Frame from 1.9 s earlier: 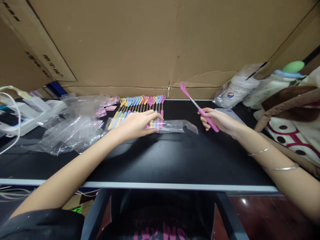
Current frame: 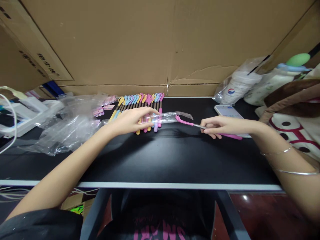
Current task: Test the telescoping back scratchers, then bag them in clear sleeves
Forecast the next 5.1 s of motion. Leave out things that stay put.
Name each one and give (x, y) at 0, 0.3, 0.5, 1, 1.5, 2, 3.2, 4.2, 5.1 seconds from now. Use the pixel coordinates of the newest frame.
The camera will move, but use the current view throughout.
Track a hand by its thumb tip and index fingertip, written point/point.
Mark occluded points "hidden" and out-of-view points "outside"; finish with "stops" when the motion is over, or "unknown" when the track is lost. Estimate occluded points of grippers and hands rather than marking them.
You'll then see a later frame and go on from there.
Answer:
pink telescoping back scratcher: (206, 128) (205, 128) (202, 127) (203, 127) (198, 128) (200, 125) (202, 126) (197, 128) (197, 131)
clear plastic sleeve: (152, 119) (153, 122) (153, 123) (151, 123) (153, 125) (152, 125) (153, 121) (152, 126) (154, 129)
left hand: (154, 124)/(157, 116) (154, 127)/(158, 118) (154, 128)/(158, 120) (152, 127)/(157, 118) (155, 132)/(159, 123) (156, 130)/(159, 121) (153, 122)/(157, 117) (158, 127)/(161, 122) (159, 129)/(165, 127)
right hand: (202, 133)/(207, 135) (201, 133)/(203, 134) (201, 134)/(201, 134) (202, 134)/(203, 134) (196, 133)/(195, 133) (199, 131)/(198, 130) (200, 131)/(196, 133) (194, 133)/(193, 134) (196, 136)/(204, 141)

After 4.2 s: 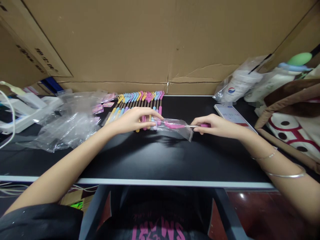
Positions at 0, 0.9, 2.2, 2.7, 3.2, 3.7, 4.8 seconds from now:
pink telescoping back scratcher: (197, 126) (196, 130) (187, 131) (188, 130) (190, 129) (192, 129) (186, 126)
clear plastic sleeve: (152, 123) (154, 127) (150, 125) (150, 124) (149, 120) (148, 116) (149, 124)
left hand: (158, 124)/(161, 120) (159, 126)/(165, 125) (166, 128)/(168, 122) (165, 124)/(164, 122) (161, 121)/(166, 120) (156, 113)/(165, 112) (163, 129)/(172, 121)
right hand: (193, 131)/(193, 133) (195, 134)/(203, 140) (188, 134)/(187, 139) (188, 133)/(185, 134) (190, 132)/(188, 134) (193, 130)/(190, 135) (187, 130)/(186, 131)

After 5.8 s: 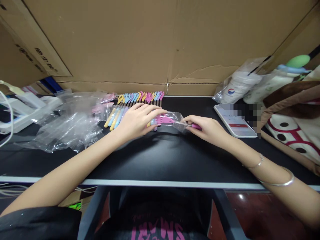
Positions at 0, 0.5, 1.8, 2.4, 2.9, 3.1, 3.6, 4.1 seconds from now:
pink telescoping back scratcher: (184, 124) (182, 126) (173, 126) (178, 120) (177, 121) (177, 122) (177, 121) (173, 122)
clear plastic sleeve: (150, 120) (150, 123) (152, 126) (161, 122) (163, 123) (163, 122) (164, 121) (167, 123)
left hand: (158, 124)/(165, 112) (163, 129)/(170, 120) (160, 127)/(167, 123) (152, 126)/(160, 109) (154, 123)/(161, 114) (155, 124)/(164, 115) (153, 122)/(162, 113) (155, 124)/(163, 117)
right hand: (188, 128)/(182, 124) (185, 131)/(180, 128) (186, 132)/(185, 132) (195, 124)/(193, 124) (192, 127)/(191, 126) (190, 128)/(191, 121) (194, 129)/(192, 117) (190, 127)/(188, 118)

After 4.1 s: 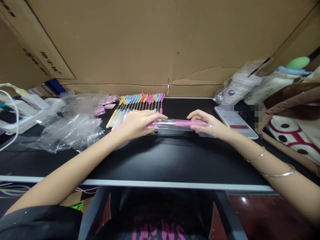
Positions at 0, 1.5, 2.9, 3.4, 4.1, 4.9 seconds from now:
pink telescoping back scratcher: (174, 123) (177, 121) (174, 116) (172, 114) (175, 116) (174, 116)
clear plastic sleeve: (167, 124) (175, 122) (174, 116) stops
left hand: (156, 125)/(164, 118) (151, 127)/(152, 122) (151, 125)/(148, 126) (153, 125)/(147, 127) (152, 120)/(152, 119) (150, 117)/(149, 115)
right hand: (191, 128)/(189, 120) (193, 123)/(196, 120) (207, 105)/(198, 112) (201, 111)/(197, 110) (200, 109)/(196, 109) (196, 112)/(196, 112)

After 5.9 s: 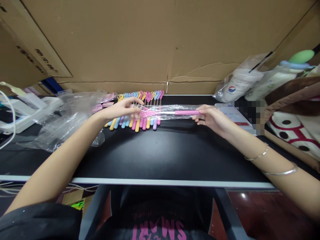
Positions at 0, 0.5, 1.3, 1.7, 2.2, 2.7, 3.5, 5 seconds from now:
pink telescoping back scratcher: (174, 113) (193, 100) (179, 117) (176, 119) stops
clear plastic sleeve: (174, 113) (193, 98) (178, 121) (176, 123) (175, 123) (174, 121) stops
left hand: (142, 111)/(143, 106) (140, 103)/(141, 102) (157, 125)/(157, 126) (171, 138)/(173, 135) (174, 145)/(170, 143) (169, 139)/(167, 138) (170, 135)/(169, 133) (170, 137)/(170, 133)
right hand: (197, 111)/(198, 111) (222, 96)/(226, 94) (183, 133)/(183, 135) (179, 137)/(178, 135) (180, 140)/(177, 135) (181, 146)/(179, 139) (178, 137)/(181, 136) (181, 133)/(178, 132)

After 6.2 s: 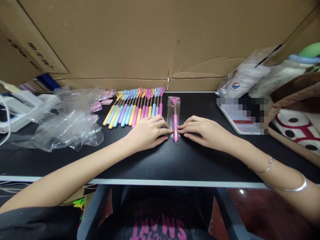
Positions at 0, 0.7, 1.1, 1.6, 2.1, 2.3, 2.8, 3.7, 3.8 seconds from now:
left hand: (169, 137)/(172, 132) (169, 138)/(170, 130) (169, 136)/(168, 129) (168, 132)/(171, 130) (170, 131)/(169, 129) (173, 137)/(171, 127) (171, 137)/(170, 137) (172, 139)/(179, 136) (172, 139)/(179, 134)
right hand: (185, 135)/(178, 133) (176, 130)/(174, 125) (173, 127)/(173, 124) (168, 126)/(172, 126) (169, 129)/(171, 128) (172, 127)/(173, 126) (173, 127)/(175, 130) (188, 127)/(181, 126) (188, 126)/(182, 122)

